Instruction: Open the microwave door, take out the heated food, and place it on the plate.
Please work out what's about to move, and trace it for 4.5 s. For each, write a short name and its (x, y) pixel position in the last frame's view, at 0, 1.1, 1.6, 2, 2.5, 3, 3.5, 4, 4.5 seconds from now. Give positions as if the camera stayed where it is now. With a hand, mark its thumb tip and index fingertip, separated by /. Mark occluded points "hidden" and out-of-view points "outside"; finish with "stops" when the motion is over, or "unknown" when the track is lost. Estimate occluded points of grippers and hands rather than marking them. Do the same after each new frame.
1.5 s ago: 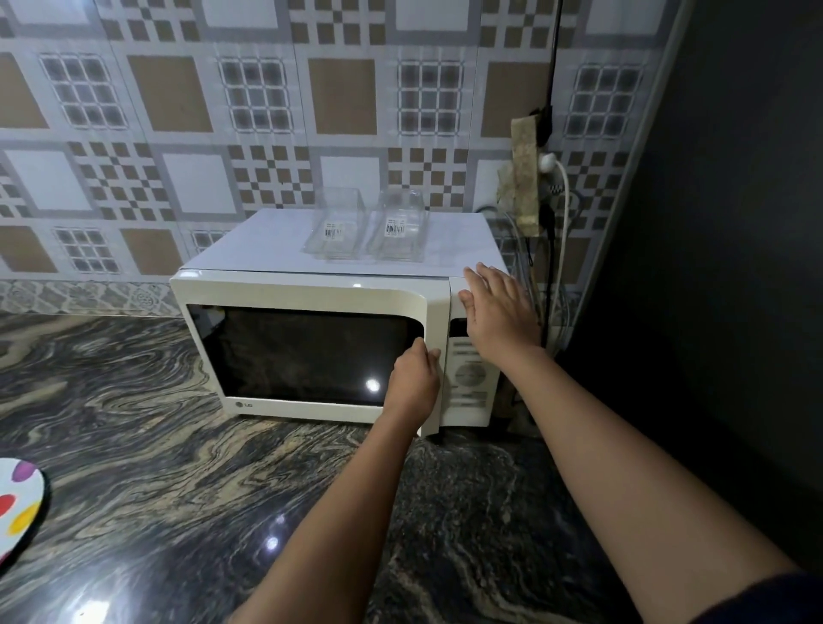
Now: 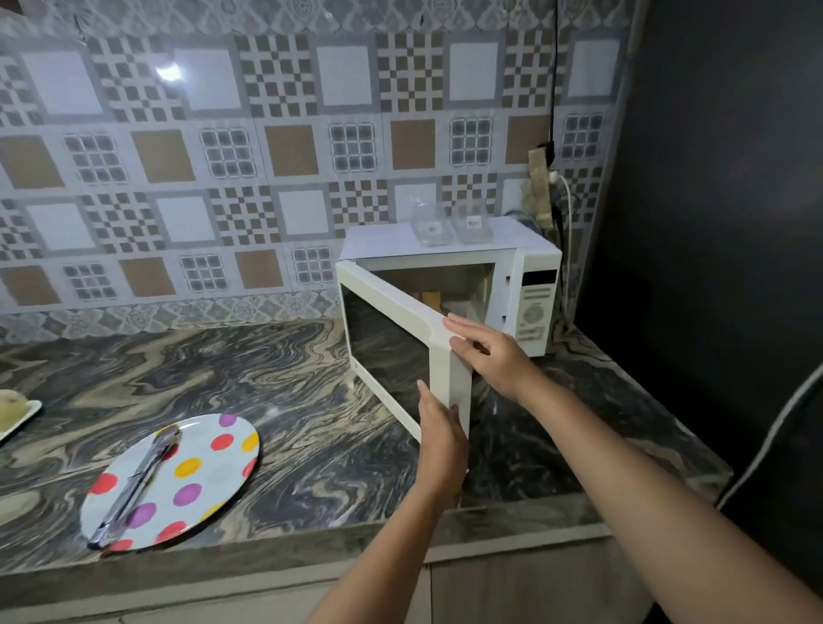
white microwave door with dark window: (392, 356) (310, 364) (307, 371) stops
polka-dot plate: (174, 480) (174, 480) (174, 480) (174, 480) (201, 484) (194, 480) (172, 511) outside outside
metal tongs: (136, 485) (136, 485) (136, 485) (136, 485) (136, 485) (136, 485) (113, 517) outside outside
left hand: (455, 400)/(423, 371) (263, 441)/(281, 434) (183, 452)/(208, 468) (55, 491)/(74, 488) (98, 482)/(107, 478) (96, 475)/(100, 456) (58, 515)/(56, 492) outside outside
right hand: (448, 339)/(439, 321) (269, 396)/(259, 363) (191, 374)/(182, 365) (215, 445)/(215, 434) (243, 459)/(251, 454) (238, 451)/(251, 434) (229, 477)/(246, 451) (244, 606)/(263, 561) outside

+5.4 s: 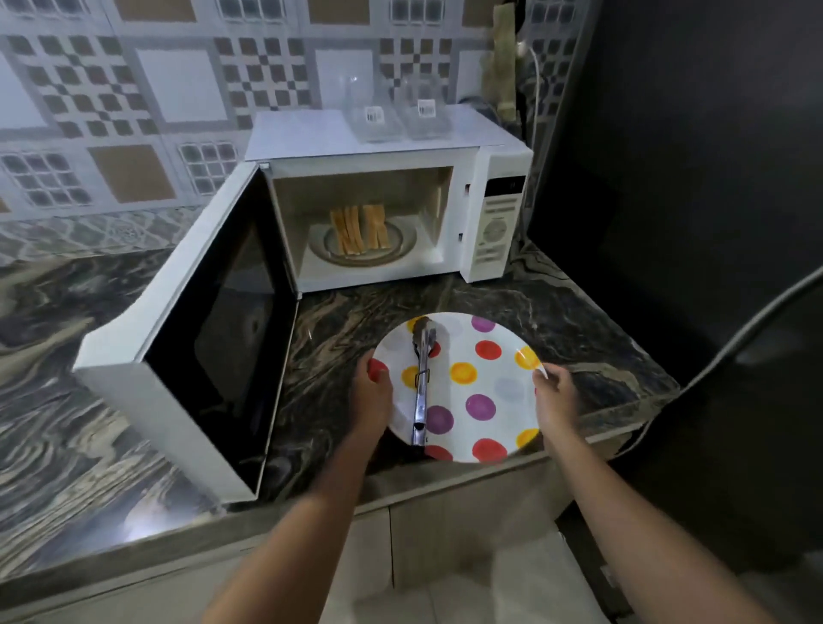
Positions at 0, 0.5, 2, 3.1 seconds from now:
polka-dot plate: (459, 386) (451, 353) (477, 341) (477, 341)
metal tongs: (422, 381) (420, 358) (455, 347) (408, 275)
left hand: (382, 369)/(375, 353) (387, 356)/(386, 351) (419, 361)/(412, 348) (386, 255)/(389, 257)
right hand: (537, 372)/(534, 369) (512, 328)/(509, 331) (447, 335)/(462, 328) (448, 294)/(453, 294)

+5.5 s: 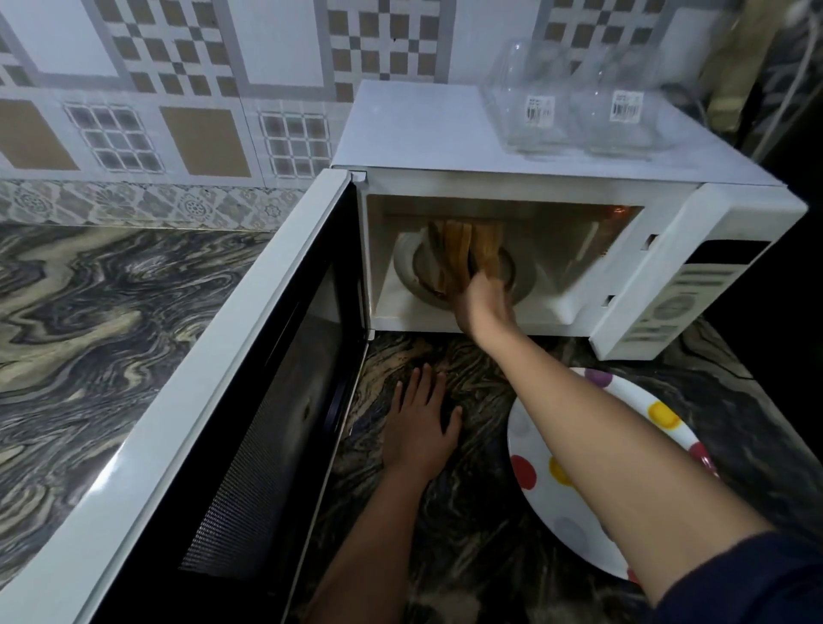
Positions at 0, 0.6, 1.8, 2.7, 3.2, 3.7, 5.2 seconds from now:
metal tongs: (460, 277) (582, 355) (700, 491) (586, 364) (512, 264) (500, 260) (644, 475)
larger bunch of bread slices: (451, 251) (574, 329) (694, 460) (685, 457) stops
smaller bunch of bread slices: (487, 247) (487, 247) (487, 247) (487, 247) (487, 247) (491, 241) (590, 410)
left hand: (458, 405)/(441, 367) (468, 506)/(440, 452) (481, 535)/(457, 480) (484, 481)/(457, 429) (476, 414)/(449, 369) (471, 420)/(448, 393) (488, 560)/(452, 489)
right hand: (479, 278)/(478, 280) (592, 381)/(619, 373) (712, 533)/(757, 522) (579, 403)/(619, 385) (499, 281)/(529, 281) (503, 280)/(509, 281) (648, 507)/(663, 486)

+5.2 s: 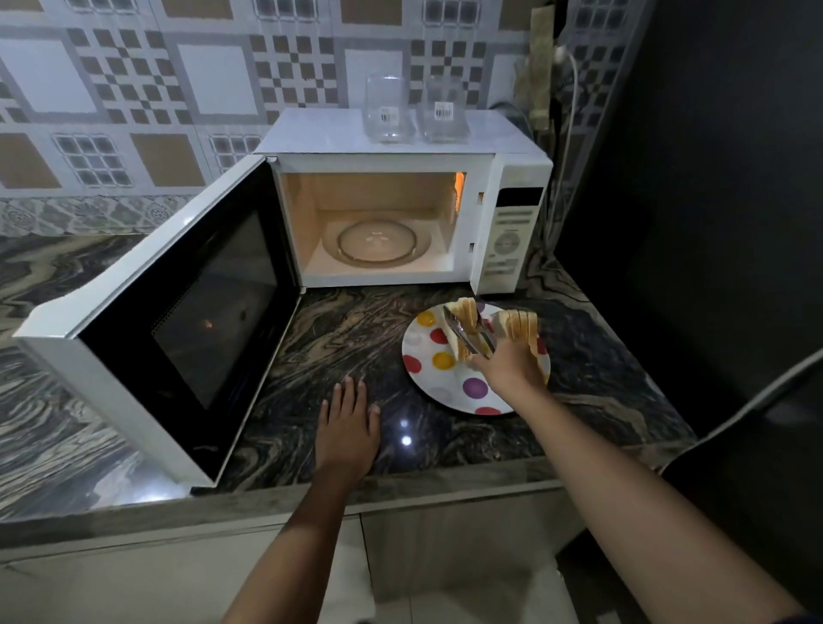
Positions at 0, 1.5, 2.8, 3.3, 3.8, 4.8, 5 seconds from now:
metal tongs: (472, 337) (518, 367) (405, 315) (444, 327) (452, 352) (450, 359) (446, 357)
smaller bunch of bread slices: (463, 325) (491, 345) stops
left hand: (375, 404)/(357, 376) (394, 440)/(366, 412) (336, 270)/(347, 285) (397, 276)/(399, 288) (375, 355)/(366, 344) (367, 361)/(356, 346) (367, 363)/(355, 343)
right hand: (472, 352)/(488, 346) (521, 388)/(543, 384) (477, 357)/(484, 356) (445, 344)/(445, 346) (452, 356)/(448, 357) (441, 352)/(451, 340) (450, 326)/(452, 331)

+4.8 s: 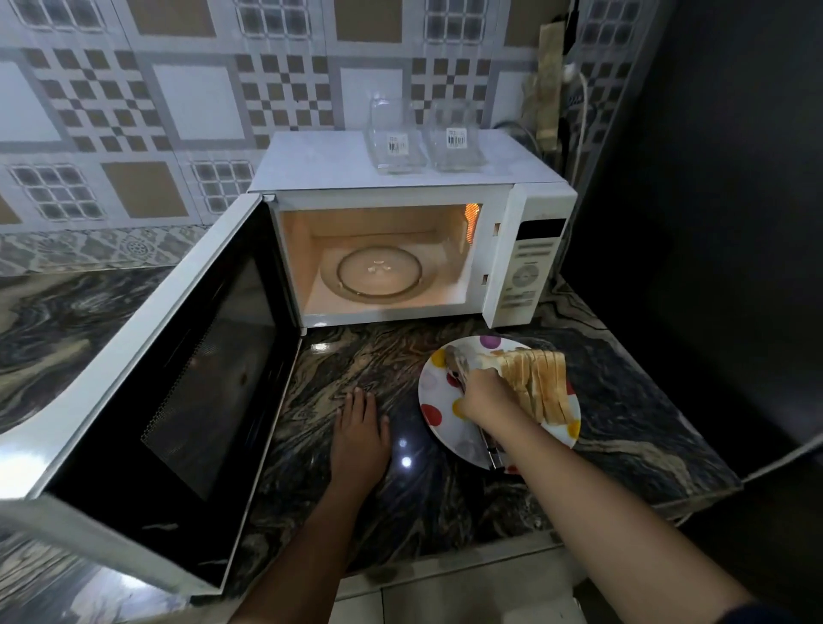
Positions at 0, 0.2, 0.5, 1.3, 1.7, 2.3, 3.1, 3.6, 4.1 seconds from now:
polka-dot plate: (499, 403) (499, 403) (499, 403) (497, 404) (490, 407) (492, 428) outside outside outside
metal tongs: (475, 407) (473, 408) (478, 407) (475, 407) (465, 409) (467, 434) outside outside outside
larger bunch of bread slices: (547, 386) (547, 386) (547, 386) (541, 388) (533, 388) (541, 402) outside outside outside
smaller bunch of bread slices: (513, 374) (513, 374) (513, 374) (498, 389) (491, 392) (496, 407) outside outside outside
left hand: (383, 413)/(368, 392) (382, 413)/(366, 389) (383, 412)/(365, 388) (433, 408)/(426, 389) (432, 403)/(420, 391) (429, 431)/(417, 408) outside outside outside
right hand: (465, 399)/(473, 382) (474, 372)/(477, 377) (532, 321)/(522, 328) (563, 374)/(558, 366) (558, 373)/(551, 369) (560, 384)/(544, 369) outside/(427, 620) outside (23, 543)/(25, 532)

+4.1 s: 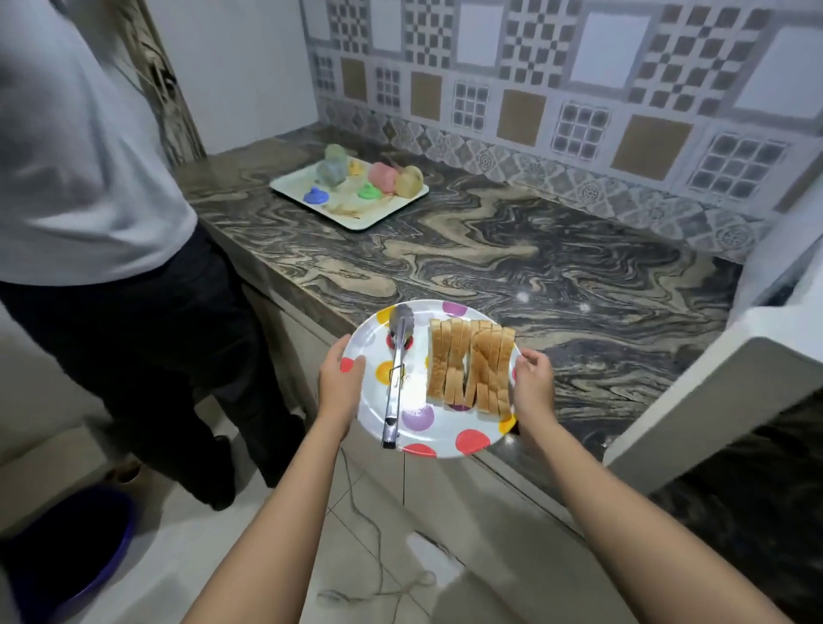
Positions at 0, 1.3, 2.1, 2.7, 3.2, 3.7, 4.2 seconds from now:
white microwave door with dark window: (752, 360) (752, 360) (752, 360) (752, 360) (773, 367) outside outside
polka-dot plate: (432, 378) (507, 352) (502, 346) (484, 328) stops
metal tongs: (396, 374) (472, 326) (467, 325) (468, 307) (468, 307) (468, 307) hidden
larger bunch of bread slices: (490, 369) (548, 345) (540, 347) (529, 334) stops
smaller bunch of bread slices: (449, 362) (509, 320) (507, 325) stops
left hand: (359, 361)/(360, 340) (446, 299)/(453, 290) (429, 321)/(434, 306) (536, 269)/(545, 265) outside outside outside
right hand: (522, 358)/(516, 352) (582, 352)/(573, 348) (560, 384)/(563, 367) (656, 314)/(651, 271) outside outside outside

